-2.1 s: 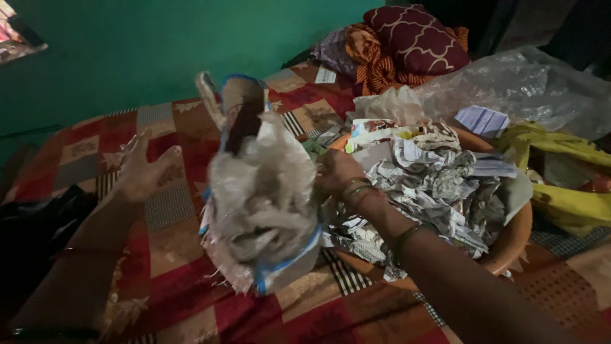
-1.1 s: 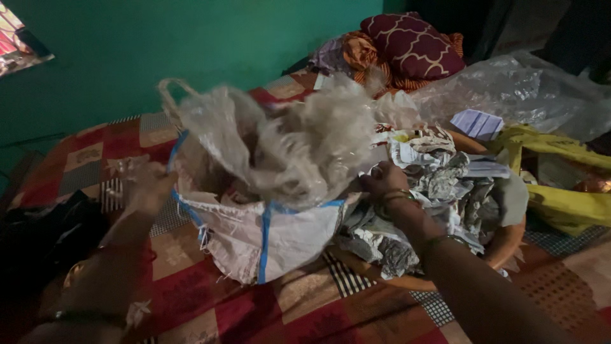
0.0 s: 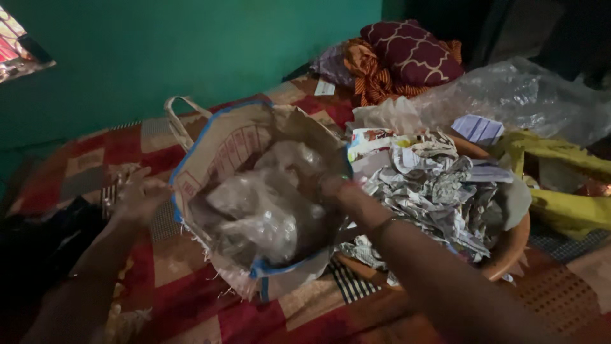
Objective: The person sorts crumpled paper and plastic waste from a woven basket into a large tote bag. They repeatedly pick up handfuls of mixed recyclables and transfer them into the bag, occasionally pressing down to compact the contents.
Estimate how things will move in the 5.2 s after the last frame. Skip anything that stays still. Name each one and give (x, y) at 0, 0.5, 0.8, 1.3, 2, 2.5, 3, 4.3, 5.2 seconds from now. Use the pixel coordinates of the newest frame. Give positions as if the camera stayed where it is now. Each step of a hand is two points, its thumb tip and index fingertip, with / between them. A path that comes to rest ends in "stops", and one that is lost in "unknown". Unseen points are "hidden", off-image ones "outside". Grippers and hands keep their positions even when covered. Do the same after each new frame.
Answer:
white tote bag with blue trim: (260, 196) (267, 199) (354, 254) stops
crumpled translucent plastic bag: (267, 203) (270, 203) (268, 209) (271, 224) stops
left hand: (171, 188)/(155, 170) (182, 193)/(176, 191) (202, 182)/(179, 156) (339, 149)/(312, 87) (496, 202)/(487, 129) (479, 216)/(462, 142) (456, 265)/(432, 179) (476, 158)/(456, 97) (437, 111)/(422, 55)
right hand: (288, 198)/(278, 176) (292, 251)/(274, 235) (293, 229)/(266, 208) (413, 176)/(410, 151) (444, 231)/(435, 214) (430, 231)/(424, 213) (455, 190)/(445, 181) (422, 196)/(422, 193) (443, 153)/(448, 146)

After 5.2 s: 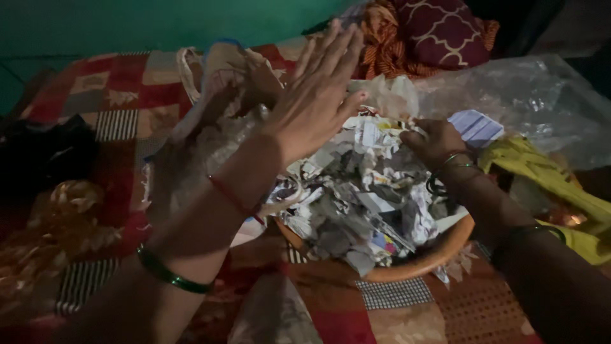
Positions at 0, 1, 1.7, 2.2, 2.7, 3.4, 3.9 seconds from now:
white tote bag with blue trim: (215, 129) (215, 129) (253, 168) (238, 165) (234, 101) (227, 95) (227, 95)
crumpled white paper piece: (406, 131) (247, 140) (227, 84) stops
left hand: (365, 89)/(357, 28) (211, 78)/(189, 26) (223, 104)/(209, 63) (232, 83)/(222, 47) (259, 75)/(250, 38) (287, 87)/(279, 49) (336, 116)/(328, 71)
right hand: (402, 138)/(413, 133) (224, 120)/(232, 97) (292, 128)/(306, 103) (281, 90)/(275, 68) (312, 83)/(309, 54) (306, 88)/(312, 66) (358, 199)/(352, 174)

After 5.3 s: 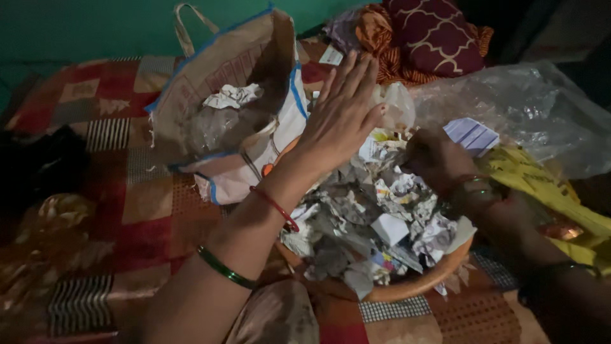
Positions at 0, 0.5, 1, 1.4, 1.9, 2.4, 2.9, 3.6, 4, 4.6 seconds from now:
white tote bag with blue trim: (234, 110) (234, 110) (234, 110) (234, 110) (212, 117) (225, 112) stops
left hand: (380, 105)/(371, 60) (371, 95)/(361, 55) (333, 77)/(320, 37) (266, 26)/outside (237, 61)/(221, 21) (306, 118)/(299, 76) (344, 145)/(335, 98) (339, 169)/(327, 116) (276, 148)/(261, 93) (174, 100)/(153, 49)
right hand: (410, 161)/(411, 153) (389, 164)/(392, 145) (375, 126)/(368, 123) (307, 83)/(308, 75) (257, 84)/(258, 70) (340, 195)/(345, 163) (360, 210)/(361, 183) (360, 175)/(360, 161) (318, 141)/(318, 121) (201, 80)/(198, 64)

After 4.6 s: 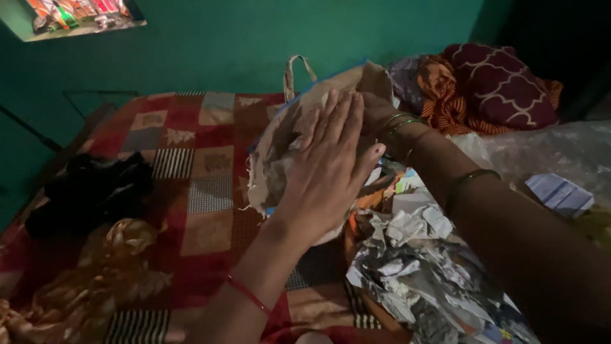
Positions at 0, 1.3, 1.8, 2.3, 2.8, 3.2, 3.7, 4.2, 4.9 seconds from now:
left hand: (381, 147)/(354, 95) (542, 230)/(519, 167) (541, 244)/(517, 180) (550, 256)/(520, 193) (593, 213)/(562, 154) outside/(585, 132) (591, 196)/(571, 134) (553, 188)/(538, 127) (504, 184)/(490, 131)
right hand: (343, 122)/(336, 106) (425, 252)/(423, 242) (461, 265)/(458, 255) (440, 265)/(437, 257) (438, 266)/(435, 259) (432, 272)/(430, 265) (440, 270)/(433, 253) (480, 220)/(482, 219) (490, 199)/(503, 183)

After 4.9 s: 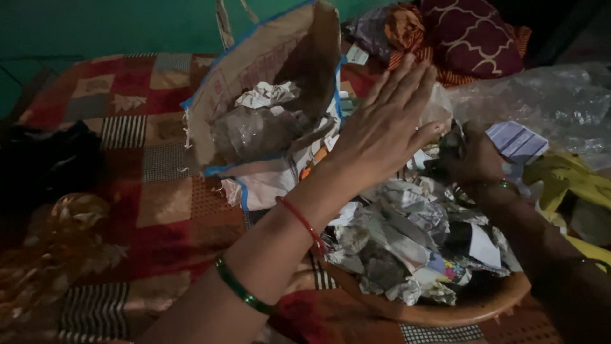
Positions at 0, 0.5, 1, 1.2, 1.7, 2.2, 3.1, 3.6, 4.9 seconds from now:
small crumpled newspaper scrap: (451, 141) (421, 119) (301, 37) (285, 55) (288, 115) stops
crumpled grey newspaper scrap: hidden hidden hidden hidden hidden hidden (475, 183) (451, 156) hidden
left hand: (439, 125)/(428, 69) (402, 112)/(389, 57) (334, 87)/(313, 30) (325, 91)/(304, 35) (365, 110)/(351, 43) (461, 131)/(455, 57) (474, 159)/(471, 90) (394, 138)/(377, 67) (265, 111)/(238, 48)
right hand: (443, 150)/(456, 133) (422, 134)/(427, 122) (325, 42)/(322, 51) (311, 51)/(314, 54) (375, 131)/(385, 118) (404, 211)/(409, 186) (455, 198)/(481, 176) (451, 201)/(451, 170) (293, 42)/(291, 49)

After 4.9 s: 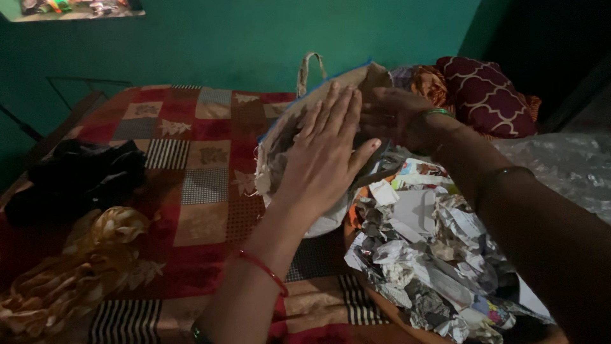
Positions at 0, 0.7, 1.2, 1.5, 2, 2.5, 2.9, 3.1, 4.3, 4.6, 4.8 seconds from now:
colourful green and white printed wrapper: hidden hidden (463, 238) (475, 212) (510, 183) (450, 100) (355, 121) (342, 142) (315, 152) stops
left hand: (377, 143)/(355, 92) (503, 189)/(487, 129) (506, 189)/(489, 132) (501, 176)/(485, 116) (465, 159)/(451, 103) (381, 131)/(354, 75) (332, 158)/(305, 105) (332, 159)/(304, 105) (541, 195)/(525, 132) (541, 194)/(525, 136) (535, 195)/(521, 138)
right hand: (379, 89)/(368, 94) (422, 291)/(409, 248) (472, 208)/(474, 192) (498, 183)/(502, 167) (532, 140)/(549, 122) (493, 101)/(498, 90) (386, 110)/(397, 93) (375, 119)/(384, 99) (435, 268)/(440, 258) (433, 274)/(435, 252) (429, 272)/(433, 252)

